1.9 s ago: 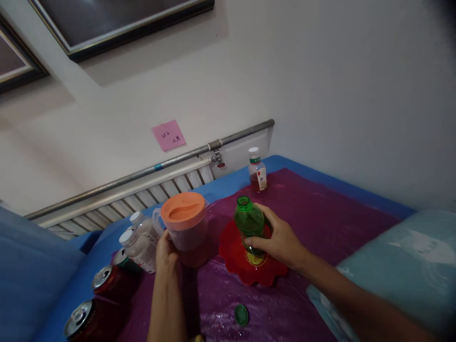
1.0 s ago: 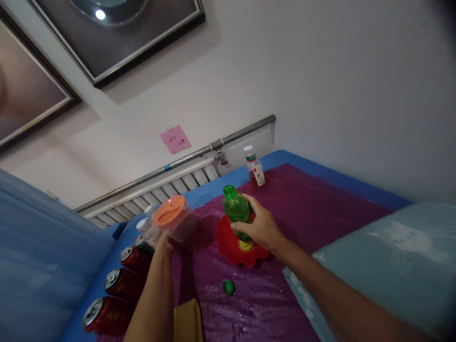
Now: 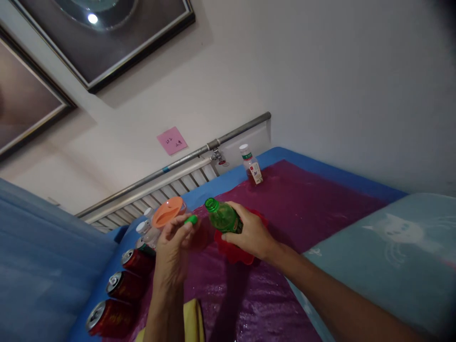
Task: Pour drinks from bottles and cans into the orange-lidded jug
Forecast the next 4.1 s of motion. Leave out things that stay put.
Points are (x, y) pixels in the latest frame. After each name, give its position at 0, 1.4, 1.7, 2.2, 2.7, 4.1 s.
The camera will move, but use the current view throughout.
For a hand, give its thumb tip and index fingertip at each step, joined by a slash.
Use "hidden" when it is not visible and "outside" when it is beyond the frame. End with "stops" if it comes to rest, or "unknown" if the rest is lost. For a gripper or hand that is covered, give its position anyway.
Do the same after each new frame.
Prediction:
green plastic bottle: (225, 219) (265, 185) (276, 185) (261, 174) stops
green bottle cap: hidden (257, 162) (269, 165) (254, 154) stops
right hand: (226, 234)/(221, 205) (256, 192)/(268, 170) (263, 192)/(276, 172) (280, 194)/(286, 185) (285, 217)/(279, 213) (276, 206)/(273, 196)

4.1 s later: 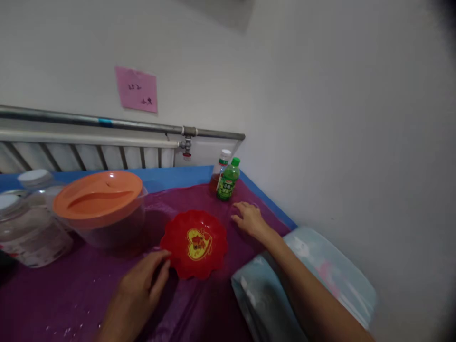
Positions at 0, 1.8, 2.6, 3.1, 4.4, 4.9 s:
folded light blue cat-print cloth: (313, 280) (324, 327) outside (310, 324) (265, 282) (265, 282)
clear wide bottle with white label: (30, 235) (30, 235) (30, 235) (30, 235) (37, 228) (18, 237)
white bottle cap: (6, 202) hidden hidden hidden outside outside
left hand: (170, 264)/(172, 257) (285, 320)/(252, 284) (306, 315)/(279, 286) unknown

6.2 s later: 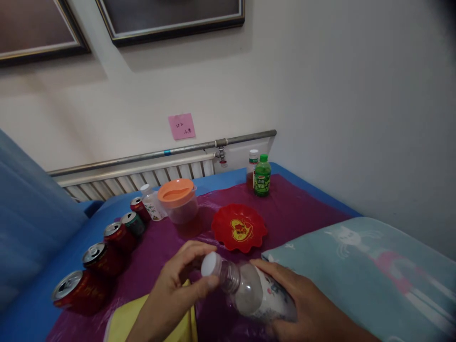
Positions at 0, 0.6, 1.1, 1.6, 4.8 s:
clear wide bottle with white label: (258, 293) (243, 188) (236, 190) (234, 195) (232, 194)
white bottle cap: (210, 265) (231, 284) stops
left hand: (216, 275)/(218, 252) (169, 216)/(166, 214) (149, 205)/(146, 206) (171, 204)/(176, 202) unknown
right hand: (275, 321)/(248, 261) (238, 195)/(246, 175) (234, 196)/(242, 182) (232, 202)/(237, 187) (236, 214)/(230, 191)

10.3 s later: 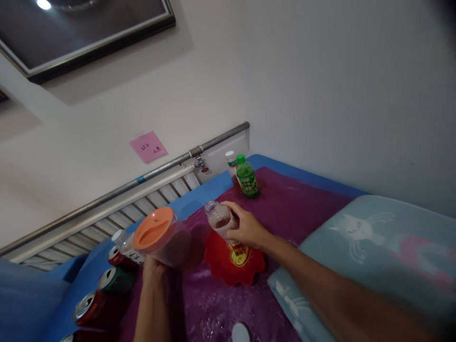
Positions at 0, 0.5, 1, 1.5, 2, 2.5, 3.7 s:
clear wide bottle with white label: (223, 221) (225, 220) (226, 220) (219, 228) (219, 229) (223, 227) (260, 190)
white bottle cap: (241, 333) (241, 333) (240, 340) (200, 223) (203, 224) (208, 215) (259, 171)
right hand: (227, 233)/(219, 206) (227, 232)/(221, 203) (230, 231)/(222, 203) (229, 241)/(215, 212) (231, 242)/(214, 214) (230, 242)/(216, 212) (260, 190)/(259, 187)

